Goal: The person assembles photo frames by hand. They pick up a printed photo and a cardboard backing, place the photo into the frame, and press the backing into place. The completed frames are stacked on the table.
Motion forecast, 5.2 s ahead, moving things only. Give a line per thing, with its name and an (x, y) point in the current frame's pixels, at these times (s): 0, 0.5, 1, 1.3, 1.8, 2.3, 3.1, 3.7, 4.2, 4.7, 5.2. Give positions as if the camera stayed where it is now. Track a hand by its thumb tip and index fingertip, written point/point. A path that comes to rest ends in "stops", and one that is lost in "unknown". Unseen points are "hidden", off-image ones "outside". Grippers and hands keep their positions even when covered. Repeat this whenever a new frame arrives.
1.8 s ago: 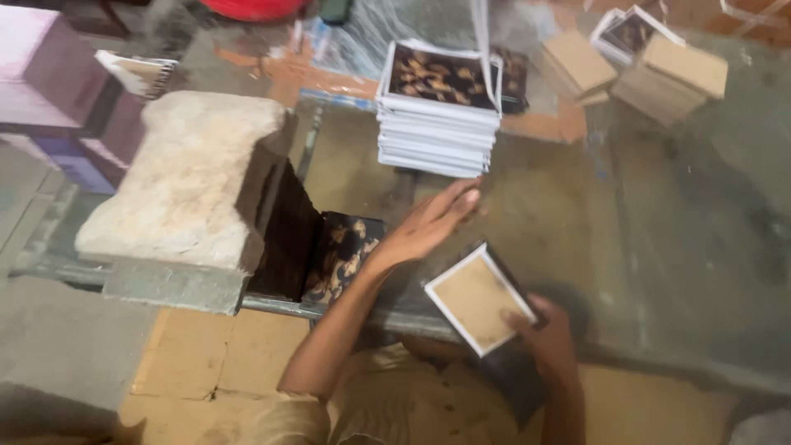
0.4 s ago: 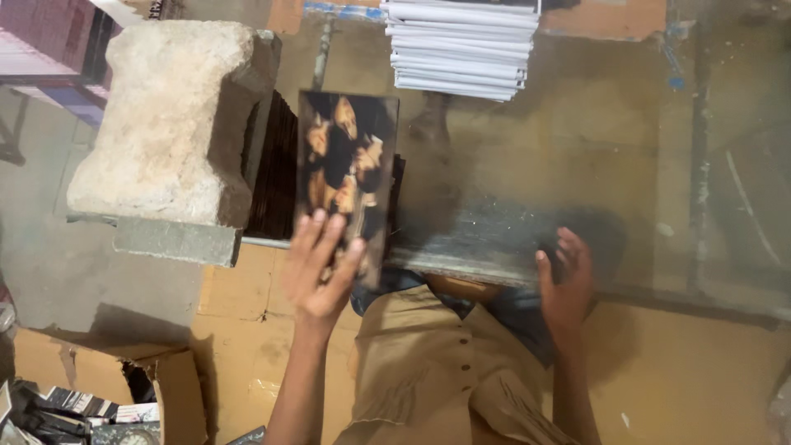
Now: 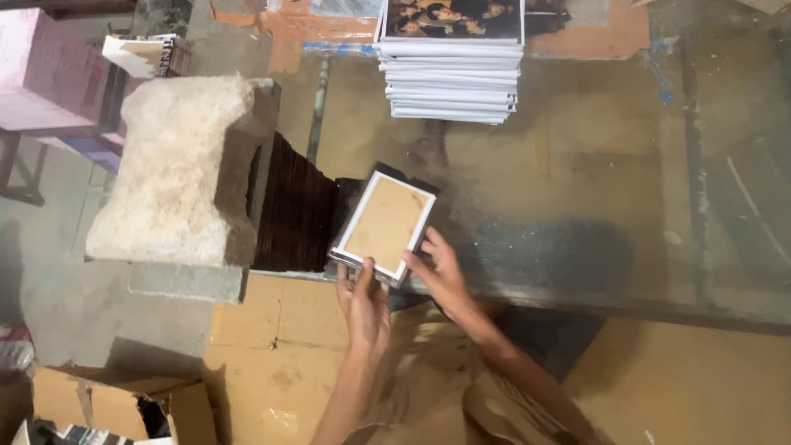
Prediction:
black photo-covered board: (384, 225) (396, 211) stops
photo sheet with cardboard backing: (450, 17) (450, 17) (450, 17) (450, 17) (450, 17) (450, 17) (450, 17) (450, 17) (456, 7) outside (513, 8)
left hand: (366, 265)/(350, 249) (429, 196)/(433, 188) (527, 4)/(529, 6) (525, 13)/(517, 12) (513, 39)/(515, 26) (522, 31)/(524, 22) outside outside outside outside outside
right hand: (408, 259)/(416, 229) (437, 236)/(465, 206) (552, 232)/(567, 224) (551, 242)/(562, 235) (553, 240)/(561, 232) (551, 240)/(558, 233) (549, 244)/(553, 239) (551, 243)/(553, 238) (552, 247)/(554, 243) stops

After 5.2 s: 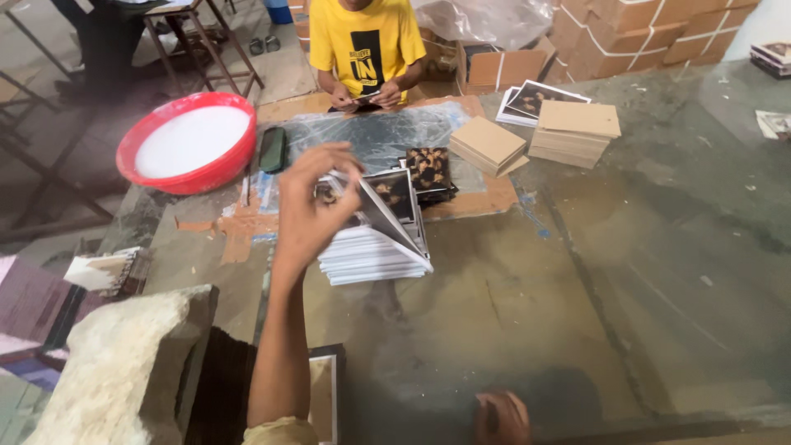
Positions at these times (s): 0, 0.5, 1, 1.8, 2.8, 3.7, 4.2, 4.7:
photo sheet with cardboard backing: (374, 216) (414, 428) outside (454, 369) (443, 360) (453, 357) (452, 377) (451, 381)
left hand: (355, 183)/(352, 178) (423, 410)/(433, 392) outside/(465, 415) (433, 348)/(443, 326) (451, 323)/(432, 322) (432, 340)/(441, 330) (399, 343)/(403, 342) (428, 367)/(442, 338)
right hand: (485, 396)/(487, 391) (468, 432)/(461, 382) outside/(477, 425) (485, 346)/(476, 330) (449, 374)/(516, 328) (484, 343)/(478, 326) (483, 358)/(477, 342) (487, 362)/(478, 347)

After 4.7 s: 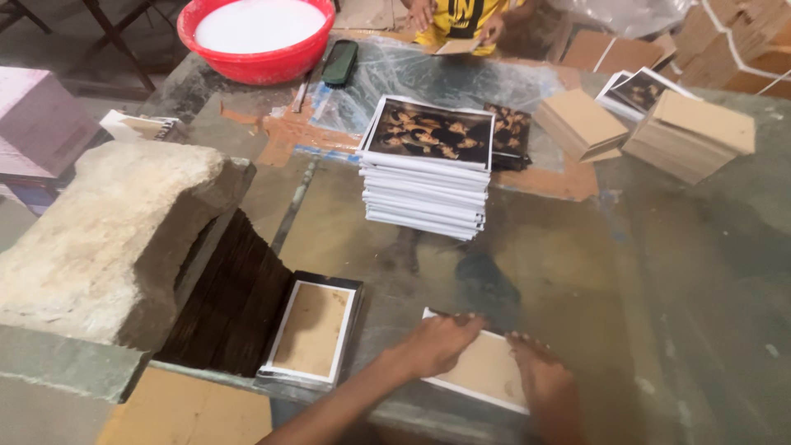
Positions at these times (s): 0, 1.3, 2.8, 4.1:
photo sheet with cardboard backing: (480, 363) (495, 364) (488, 400) (477, 366)
left hand: (457, 342)/(479, 318) (493, 326)/(470, 318) (486, 336)/(494, 312) (557, 313)/(581, 300)
right hand: (522, 356)/(515, 339) (469, 396)/(538, 336) (527, 360)/(529, 348) (494, 354)/(581, 317)

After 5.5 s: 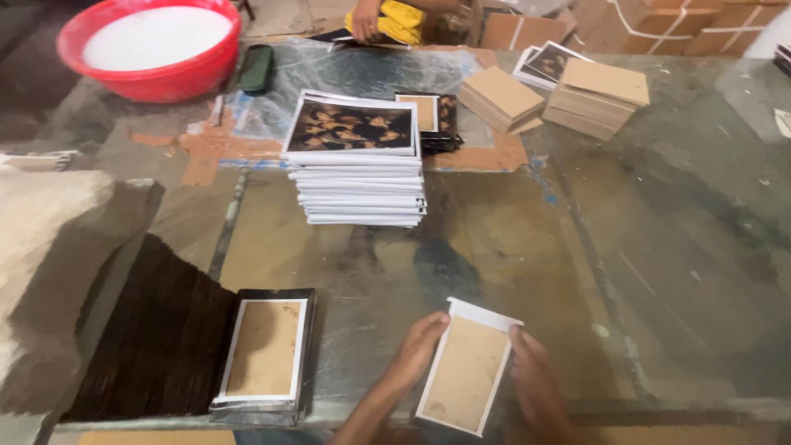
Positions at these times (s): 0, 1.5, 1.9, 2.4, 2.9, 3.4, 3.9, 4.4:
photo sheet with cardboard backing: (467, 371) (464, 340) (462, 349) (450, 373) (448, 368) (439, 363) (434, 375) (410, 323)
left hand: (446, 316)/(460, 326) (450, 318)/(455, 320) (444, 315)/(452, 327) (433, 357)/(437, 308) (462, 299)/(462, 284) (486, 309)/(513, 290) (500, 312)/(511, 298) (393, 334)/(399, 316)
right hand: (517, 330)/(495, 334) (491, 322)/(488, 318) (498, 330)/(487, 323) (478, 351)/(477, 345) (457, 377)/(456, 332) (453, 369)/(501, 318) (441, 377)/(514, 317) (450, 385)/(513, 337)

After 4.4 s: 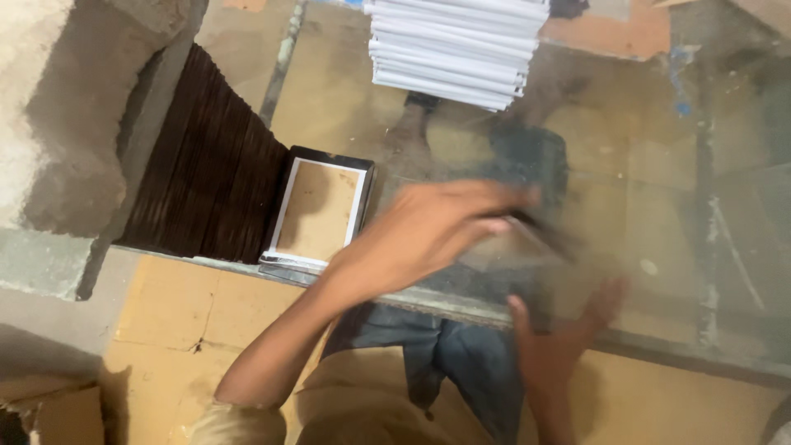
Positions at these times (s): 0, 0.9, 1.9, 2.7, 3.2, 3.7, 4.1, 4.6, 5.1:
photo sheet with cardboard backing: (519, 237) (318, 222) stops
photo sheet with cardboard backing: hidden outside outside (509, 235) (505, 252) (487, 245) (412, 226) (312, 244) (430, 155)
photo sheet with cardboard backing: hidden hidden hidden (575, 279) (579, 305) (559, 292) (526, 264) (534, 59) (464, 302)
left hand: (486, 245)/(496, 225) (518, 5)/outside outside (550, 290)/(554, 276) (541, 306)/(537, 287) (540, 308)/(533, 267) (361, 253)/(354, 234) (209, 261)/(209, 246) (385, 252)/(382, 222)
right hand: (508, 305)/(601, 275) (535, 276)/(594, 261) (533, 281)/(579, 262) (560, 291)/(575, 275) (587, 314)/(591, 299) (564, 310)/(564, 299) (610, 311)/(607, 292) (586, 96)/(565, 80) (522, 318)/(520, 301)

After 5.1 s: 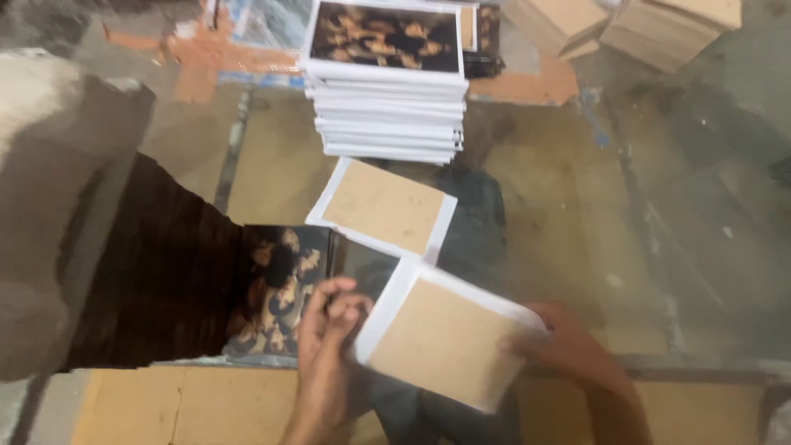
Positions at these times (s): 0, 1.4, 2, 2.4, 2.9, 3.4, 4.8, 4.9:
photo sheet with cardboard backing: (447, 336) (512, 305) (517, 303) (509, 301) (510, 286) (504, 342) (501, 325) (500, 323)
left hand: (360, 306)/(353, 275) (471, 292)/(504, 267) (518, 304)/(506, 269) (501, 301)/(462, 242) (512, 259)/(472, 273) (503, 322)/(535, 272) (472, 327)/(485, 306) (472, 325)/(484, 304)
right hand: (504, 342)/(499, 324) (538, 308)/(541, 276) (527, 322)/(581, 270) (525, 323)/(588, 272) (511, 326)/(608, 284) (540, 358)/(535, 346) (497, 342)/(498, 303) (498, 342)/(505, 293)

